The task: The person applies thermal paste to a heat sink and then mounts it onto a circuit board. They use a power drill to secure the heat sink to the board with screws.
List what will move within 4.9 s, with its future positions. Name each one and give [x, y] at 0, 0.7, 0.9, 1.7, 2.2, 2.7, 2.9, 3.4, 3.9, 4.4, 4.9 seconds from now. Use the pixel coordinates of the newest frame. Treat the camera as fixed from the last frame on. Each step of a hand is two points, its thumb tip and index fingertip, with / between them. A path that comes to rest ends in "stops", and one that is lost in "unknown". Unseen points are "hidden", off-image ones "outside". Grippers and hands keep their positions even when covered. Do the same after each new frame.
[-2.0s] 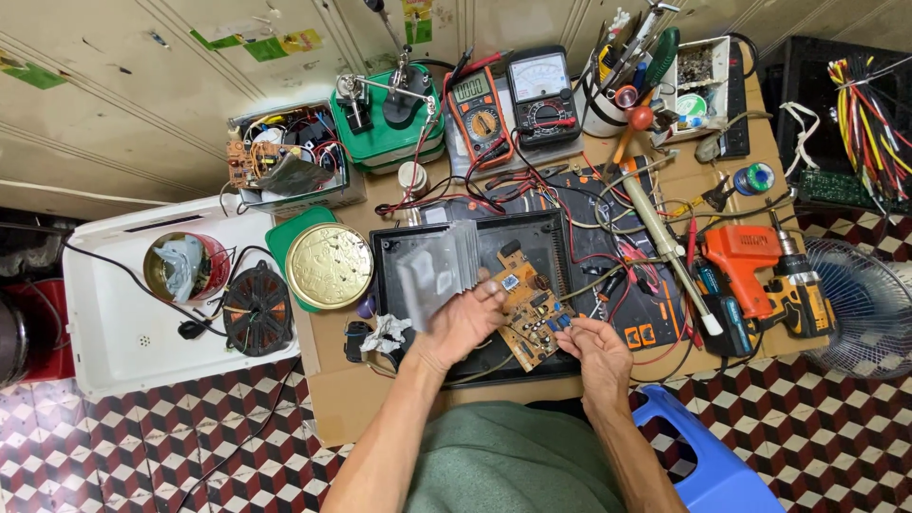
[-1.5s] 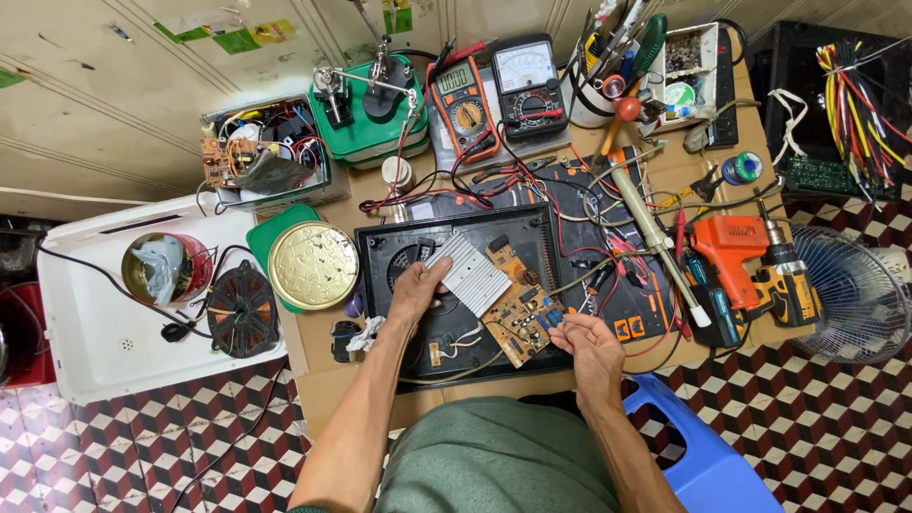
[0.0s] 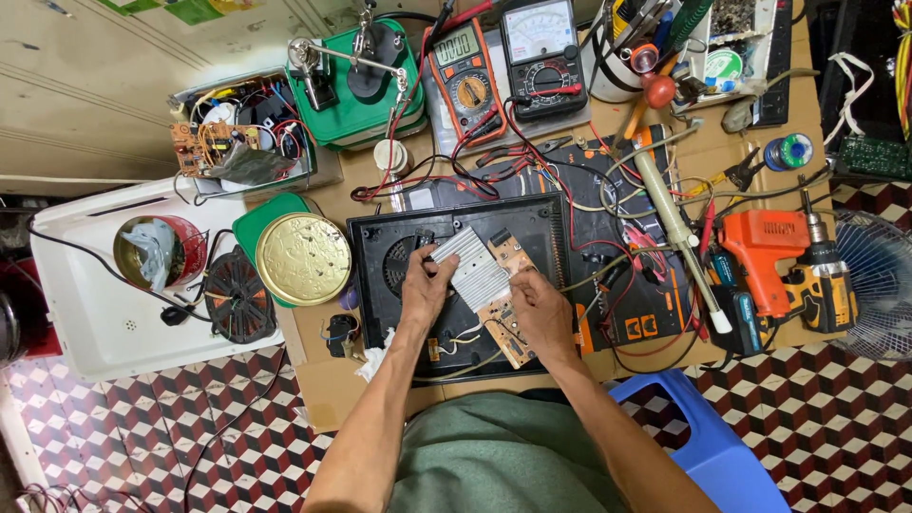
finned aluminum heat sink: [470, 269] [467, 271] [471, 273] [477, 275] [476, 275] [476, 276] [495, 267] [573, 337] [511, 364] [498, 357] [511, 359]
green and tan circuit board: [509, 299] [507, 300] [511, 303] [513, 306] [510, 303] [511, 304] [522, 304] [532, 285] [503, 292] stops
left hand: [457, 260]/[437, 250] [458, 289]/[438, 284] [464, 289]/[466, 283] [472, 292]/[472, 289] [476, 297]/[474, 292] [493, 296]/[491, 293] [508, 299]/[504, 287] [519, 331]/[538, 307] [480, 349]/[505, 332] [468, 346]/[463, 320] [513, 335]/[495, 321]
right hand: [514, 289]/[514, 281] [516, 292]/[516, 284] [519, 293]/[519, 286] [524, 290]/[524, 281] [521, 291]/[520, 281] [526, 287]/[523, 278] [545, 295]/[543, 286] [630, 347]/[632, 334] [550, 351]/[555, 339] [533, 360]/[536, 349] [540, 372]/[542, 359]

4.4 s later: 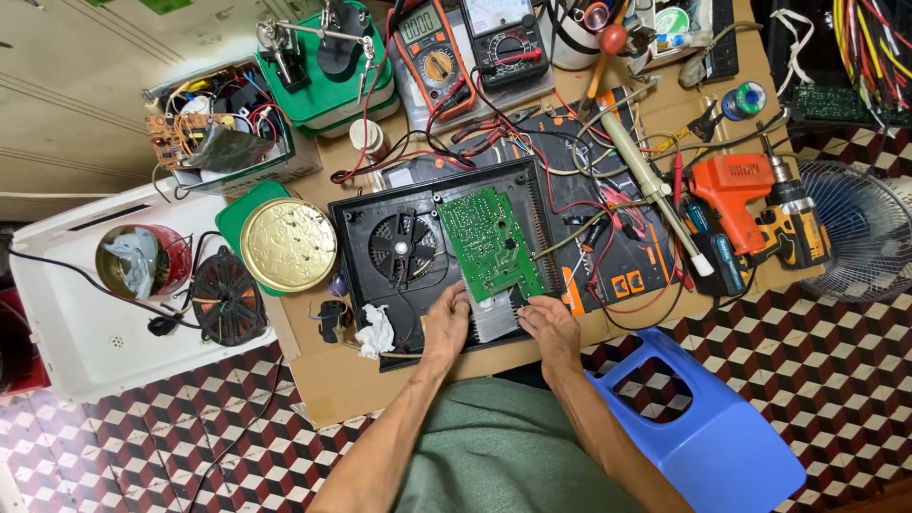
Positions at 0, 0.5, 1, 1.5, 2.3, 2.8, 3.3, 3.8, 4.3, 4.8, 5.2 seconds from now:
finned aluminum heat sink: [493, 313] [506, 312] [519, 319] [511, 318] [506, 314] [508, 309] [511, 308] stops
left hand: [463, 305]/[455, 282] [505, 287]/[487, 280] [518, 306]/[499, 293] [504, 316]/[487, 297] [492, 288]/[485, 283] [488, 282]/[490, 279] [493, 280]/[491, 277] stops
right hand: [528, 311]/[529, 302] [536, 320]/[536, 309] [581, 317]/[577, 308] [548, 290]/[542, 288] [524, 280]/[518, 278] [518, 268]/[513, 270] [508, 267]/[507, 266] [514, 267]/[518, 267] stops

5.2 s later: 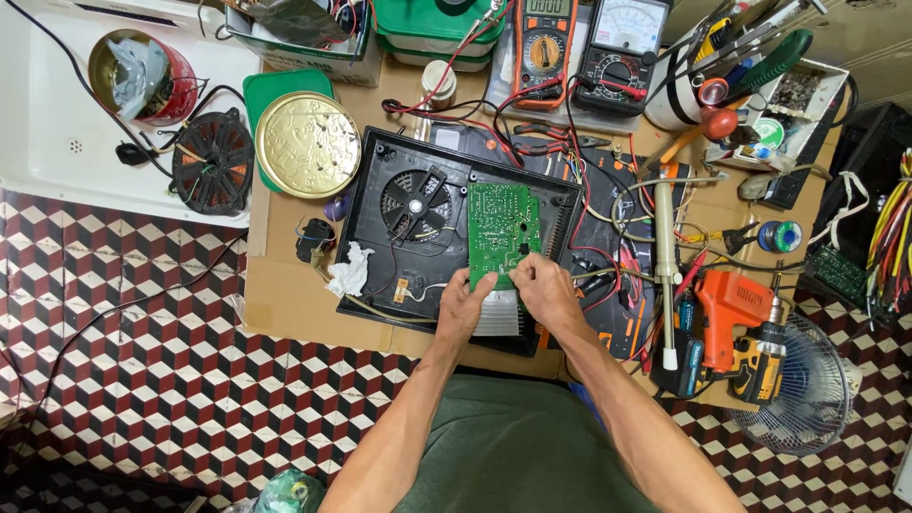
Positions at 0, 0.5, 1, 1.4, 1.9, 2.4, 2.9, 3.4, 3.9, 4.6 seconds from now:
finned aluminum heat sink: [496, 312] [499, 311] [497, 312] [504, 316] [498, 309] [499, 307] [495, 307] [489, 308] [477, 304] [473, 300]
yellow and black cordless drill: [747, 363] [747, 363] [747, 363] [747, 363] [760, 364] [777, 372] [857, 388] outside [690, 375] [625, 333]
left hand: [491, 276]/[487, 271] [490, 276]/[491, 274] [492, 277]/[494, 273] [497, 279]/[501, 274] [493, 274]/[496, 266] [492, 274]/[496, 268] [492, 272]/[497, 265] [491, 273]/[494, 263] [479, 269]/[481, 259] [472, 264]/[476, 258]
right hand: [512, 272]/[523, 278] [526, 279]/[523, 263] [529, 296]/[520, 272] [537, 295]/[533, 274] [761, 385]/[755, 387] [751, 351]/[763, 361] [821, 373]/[857, 391] [893, 424]/outside [657, 383]/[663, 366] [596, 350]/[600, 347]

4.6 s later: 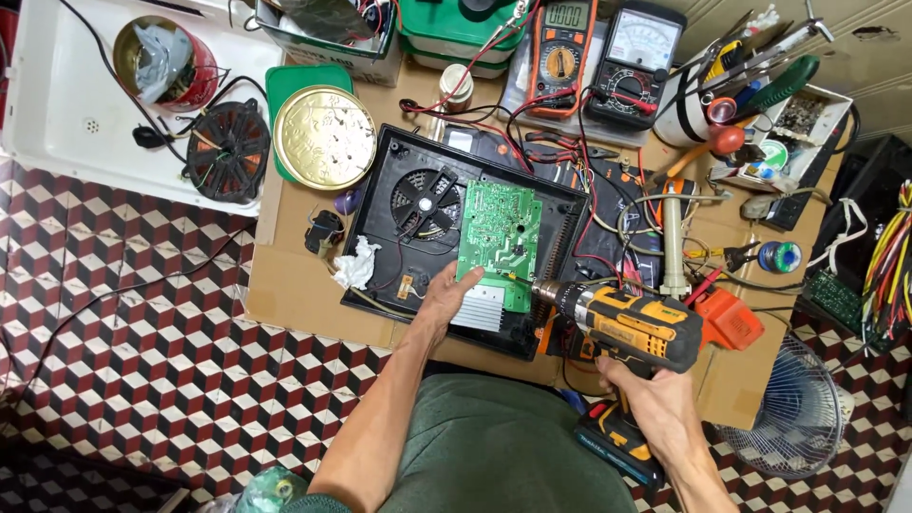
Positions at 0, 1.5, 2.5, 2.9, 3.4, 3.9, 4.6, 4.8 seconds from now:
yellow and black cordless drill: [630, 348] [623, 336] [615, 322] [601, 292] stops
right hand: [601, 362]/[604, 360] [591, 353]/[593, 341] [588, 338]/[597, 307] [584, 314]/[581, 287] [583, 312]/[582, 292] [582, 310]/[580, 288] [580, 309]/[575, 283] [581, 314]/[579, 290]

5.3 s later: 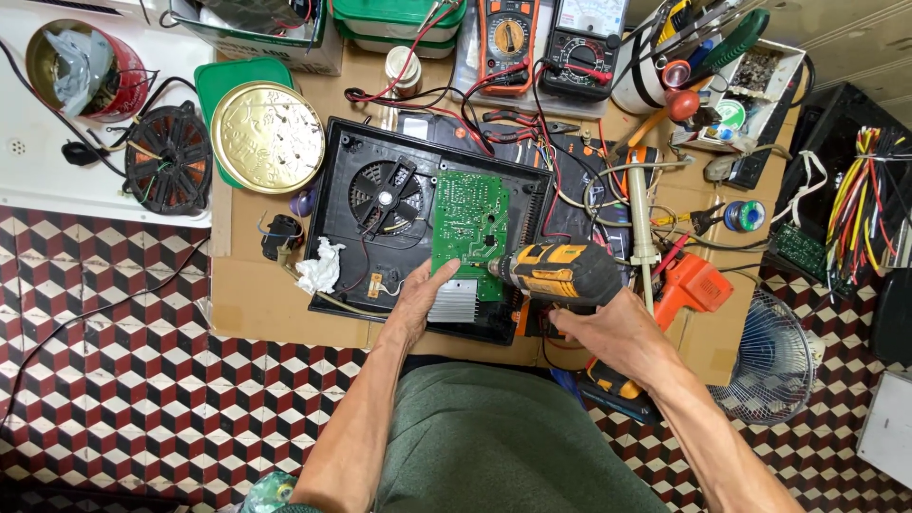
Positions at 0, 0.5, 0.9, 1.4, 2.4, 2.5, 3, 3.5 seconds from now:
yellow and black cordless drill: [567, 291] [569, 287] [572, 287] [571, 290] [578, 298] [580, 296] [648, 307] [614, 285]
left hand: [455, 262]/[463, 255] [455, 263]/[461, 255] [454, 263]/[460, 255] [453, 263]/[461, 255] [454, 263]/[461, 259] [454, 263]/[460, 259] [423, 249]/[450, 254] [444, 270]/[442, 245]
right hand: [554, 313]/[554, 294] [544, 310]/[545, 295] [546, 310]/[549, 297] [545, 312]/[547, 299] [547, 318]/[550, 312] [550, 318]/[552, 310] [621, 311]/[615, 288] [608, 288]/[600, 284]

